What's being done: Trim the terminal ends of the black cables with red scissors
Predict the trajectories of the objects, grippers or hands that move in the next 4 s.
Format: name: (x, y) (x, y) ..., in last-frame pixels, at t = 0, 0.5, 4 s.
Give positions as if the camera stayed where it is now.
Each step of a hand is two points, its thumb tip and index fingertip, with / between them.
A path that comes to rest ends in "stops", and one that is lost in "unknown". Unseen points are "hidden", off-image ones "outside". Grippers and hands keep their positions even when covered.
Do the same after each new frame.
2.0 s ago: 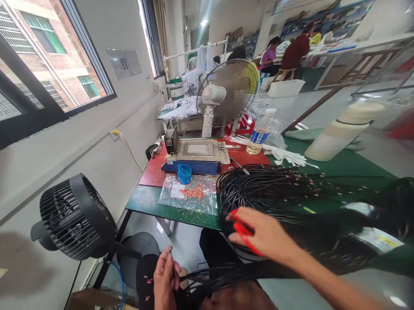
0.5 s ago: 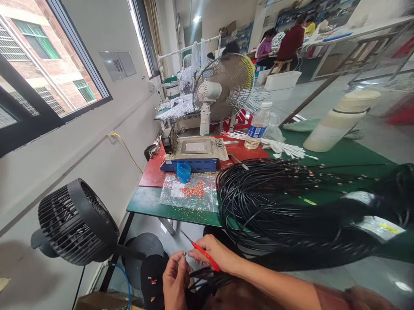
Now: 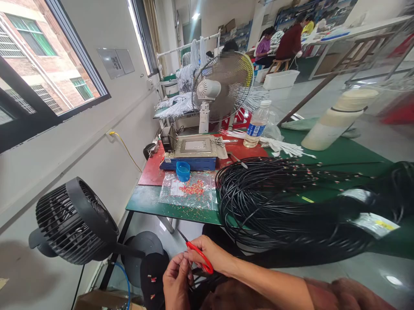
red-handled scissors: (195, 251) (197, 254) (196, 160)
single black cable: (197, 272) (198, 279) (206, 201)
left hand: (186, 258)/(187, 257) (184, 259)/(188, 261) (163, 233)/(164, 225)
right hand: (183, 256)/(196, 264) (186, 252)/(191, 264) (188, 161)/(192, 167)

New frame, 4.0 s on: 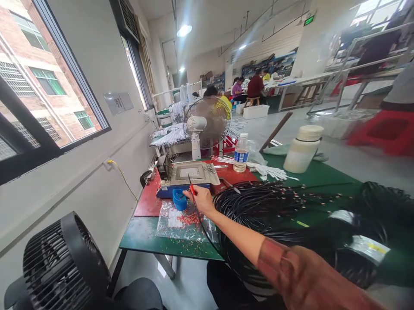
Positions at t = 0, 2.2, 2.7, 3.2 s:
red-handled scissors: (192, 188) (195, 162) stops
single black cable: (206, 232) (212, 189) stops
right hand: (184, 190)/(189, 195) (193, 165)/(193, 166) stops

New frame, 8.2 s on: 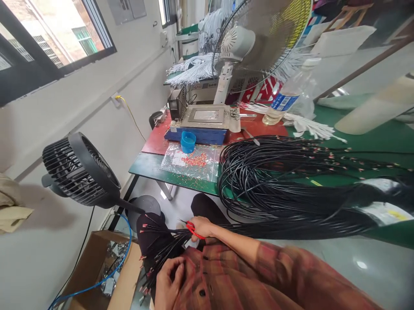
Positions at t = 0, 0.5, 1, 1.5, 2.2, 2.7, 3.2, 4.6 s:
red-handled scissors: (192, 228) (204, 244) (201, 235) (207, 210) (204, 214) (205, 231) (207, 233) (203, 231)
bundle of black cables: (275, 230) (264, 244) (257, 228) (285, 223) (286, 223) (288, 225) stops
single black cable: hidden hidden hidden (187, 216) (190, 220) (187, 226) stops
left hand: (183, 263)/(187, 261) (161, 226)/(159, 212) (168, 206)/(167, 204) (189, 218)/(185, 208) (188, 217)/(189, 221) (186, 220)/(185, 228) (188, 222)/(187, 226) (185, 221)/(183, 224)
right hand: (193, 242)/(194, 232) (193, 259)/(200, 244) (188, 239)/(198, 238) (195, 212)/(189, 216) (194, 212)/(198, 218) (196, 235)/(209, 238) (201, 234)/(215, 241) (195, 235)/(207, 238)

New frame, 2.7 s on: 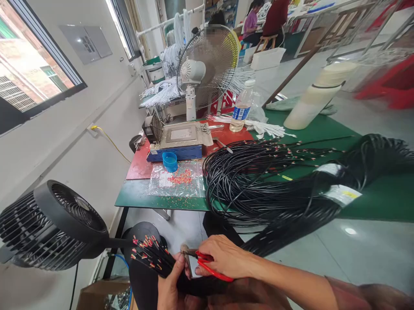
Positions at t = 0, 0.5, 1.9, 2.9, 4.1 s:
red-handled scissors: (206, 261) (208, 262) (204, 261) (197, 255) (200, 255)
left hand: (183, 254)/(184, 265) (186, 256)/(186, 261) (182, 255)/(181, 259) (186, 262)/(186, 261) unknown
right hand: (197, 269)/(211, 268) (202, 266)/(218, 270) (196, 270)/(209, 268) (183, 253)/(193, 268) (187, 248)/(196, 267)

